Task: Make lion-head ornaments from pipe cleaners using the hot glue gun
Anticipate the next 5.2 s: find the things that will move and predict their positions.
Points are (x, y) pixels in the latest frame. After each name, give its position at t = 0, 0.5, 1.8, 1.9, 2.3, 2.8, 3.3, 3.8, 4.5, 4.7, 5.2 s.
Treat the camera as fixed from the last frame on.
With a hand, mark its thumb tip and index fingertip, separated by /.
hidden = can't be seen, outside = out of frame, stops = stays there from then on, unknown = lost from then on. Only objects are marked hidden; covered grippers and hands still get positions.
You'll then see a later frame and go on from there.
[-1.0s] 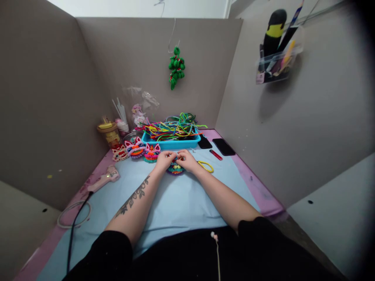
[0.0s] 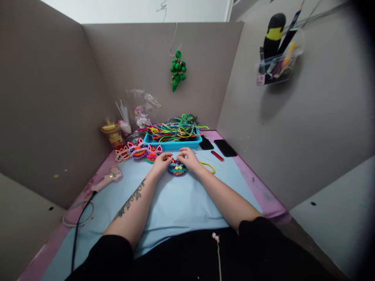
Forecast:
teal pipe-cleaner lion head: (178, 167) (177, 167) (177, 166) (177, 167) (179, 154) (150, 145) (147, 145) (165, 154) (170, 153) (170, 154) (170, 156)
left hand: (173, 159)/(172, 155) (174, 159)/(172, 156) (166, 166)/(168, 163) (165, 168)/(167, 166) (160, 152)/(171, 155) (137, 146)/(150, 140) (129, 147)/(144, 139) (158, 151)/(168, 148) (158, 151)/(168, 146) (157, 151)/(168, 147) (163, 154)/(170, 149)
right hand: (178, 157)/(178, 158) (177, 157)/(177, 158) (184, 158)/(183, 156) (181, 160)/(181, 160) (187, 150)/(188, 152) (189, 148)/(184, 146) (180, 155)/(177, 153) (178, 158)/(175, 152) (181, 156)/(179, 150) stops

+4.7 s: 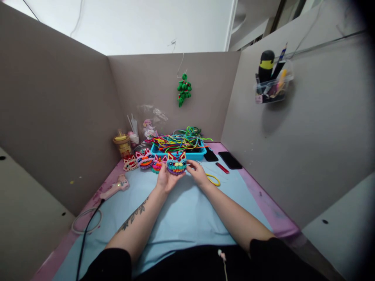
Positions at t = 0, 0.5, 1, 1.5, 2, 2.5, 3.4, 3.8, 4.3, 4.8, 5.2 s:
teal pipe-cleaner lion head: (176, 164) (177, 166) (174, 165) (178, 165) (185, 171) (180, 168) (180, 163) stops
cream and red pipe-cleaner lion head: (130, 164) (130, 164) (130, 164) (130, 164) (130, 164) (130, 164) (130, 164) (130, 164) (130, 164) (128, 160) (157, 151)
left hand: (164, 161)/(174, 157) (169, 164)/(177, 160) (167, 162)/(175, 158) (170, 163)/(177, 161) (175, 165)/(183, 167) (161, 160)/(167, 160) (159, 179)/(163, 175) (158, 177)/(159, 177) (120, 162)/(119, 160) (124, 157)/(123, 158) (149, 144)/(150, 146)
right hand: (187, 167)/(185, 162) (186, 167)/(185, 162) (188, 166)/(187, 159) (191, 162)/(187, 162) (193, 166)/(188, 167) (188, 172)/(183, 163) (183, 180)/(181, 170) (184, 180)/(182, 171) (178, 180)/(179, 171) (181, 178)/(182, 173) (201, 175)/(197, 173)

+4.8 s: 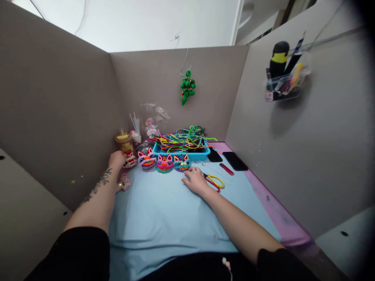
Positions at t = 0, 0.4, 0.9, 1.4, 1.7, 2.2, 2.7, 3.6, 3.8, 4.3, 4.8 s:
cream and red pipe-cleaner lion head: (129, 160) (159, 151) (184, 150) (172, 152) (170, 152) (172, 153) (177, 154) (177, 154) (180, 157) (182, 160) (195, 180)
left hand: (126, 156)/(124, 157) (151, 144)/(151, 146) (175, 149)/(174, 151) (169, 154)/(167, 156) (168, 155)/(165, 158) (169, 156)/(166, 158) (173, 156)/(170, 158) (173, 155)/(171, 158) (173, 156)/(171, 159) (176, 157)/(175, 160) (191, 172)/(191, 173)
right hand: (183, 179)/(184, 174) (204, 176)/(200, 174) (198, 168)/(197, 163) (192, 169)/(192, 163) (202, 165)/(203, 162) (198, 166)/(195, 163) (195, 192)/(190, 180) (195, 170)/(197, 162) (197, 169)/(201, 162) (198, 171)/(199, 164) (195, 172)/(193, 170)

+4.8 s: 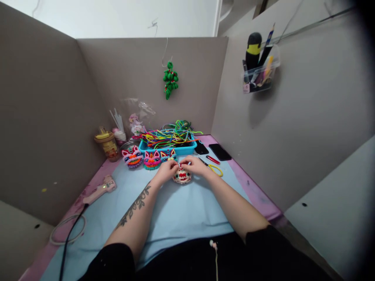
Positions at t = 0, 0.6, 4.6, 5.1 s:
cream and red pipe-cleaner lion head: (182, 175) (186, 169) (186, 158) (186, 158)
left hand: (178, 167)/(179, 168) (166, 155)/(167, 156) unknown
right hand: (182, 167)/(180, 166) (186, 160)/(186, 161) (189, 156)/(193, 146) (182, 143)/(182, 136)

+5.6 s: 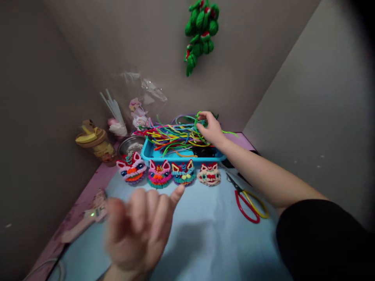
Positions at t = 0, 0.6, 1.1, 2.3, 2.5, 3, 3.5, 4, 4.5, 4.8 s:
single red pipe cleaner: hidden hidden hidden hidden hidden hidden (168, 136) (176, 77) (179, 193) (188, 203)
pair of red pipe cleaners: hidden hidden hidden hidden hidden hidden (165, 136) (168, 77) (179, 207) (181, 226)
right hand: (198, 124)/(198, 114) (178, 144)/(173, 136) (178, 141)/(174, 137) (173, 146)/(173, 142) (174, 146)/(174, 144) (176, 148)/(173, 146) (170, 140)/(170, 140) (160, 92)/(163, 93) (171, 186)/(177, 187) (188, 206)/(191, 196)

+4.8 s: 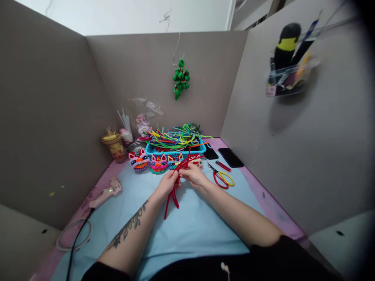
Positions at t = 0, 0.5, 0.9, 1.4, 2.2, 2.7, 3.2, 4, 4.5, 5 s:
single red pipe cleaner: (179, 172) (196, 171) (192, 184) (189, 191) (189, 192) (189, 191) (188, 192) stops
pair of red pipe cleaners: (174, 181) (144, 193) (144, 196) (138, 210) (138, 211) (138, 211) (138, 211) (139, 210) (119, 218) (117, 224)
left hand: (179, 170)/(179, 176) (150, 192)/(151, 188) (149, 196)/(151, 194) (146, 200)/(144, 197) (136, 152)/(134, 154) (142, 153)/(140, 153) (132, 146)/(131, 146) (164, 192)/(162, 184) (135, 196)/(133, 194) (193, 182)/(189, 180)
right hand: (179, 171)/(181, 168) (200, 166)/(202, 163) (195, 174)/(194, 168) (191, 177)/(191, 171) (191, 177)/(190, 172) (190, 177)/(191, 172) (191, 178)/(191, 173) (192, 175)/(191, 168) (192, 175)/(191, 169) (188, 175)/(190, 172)

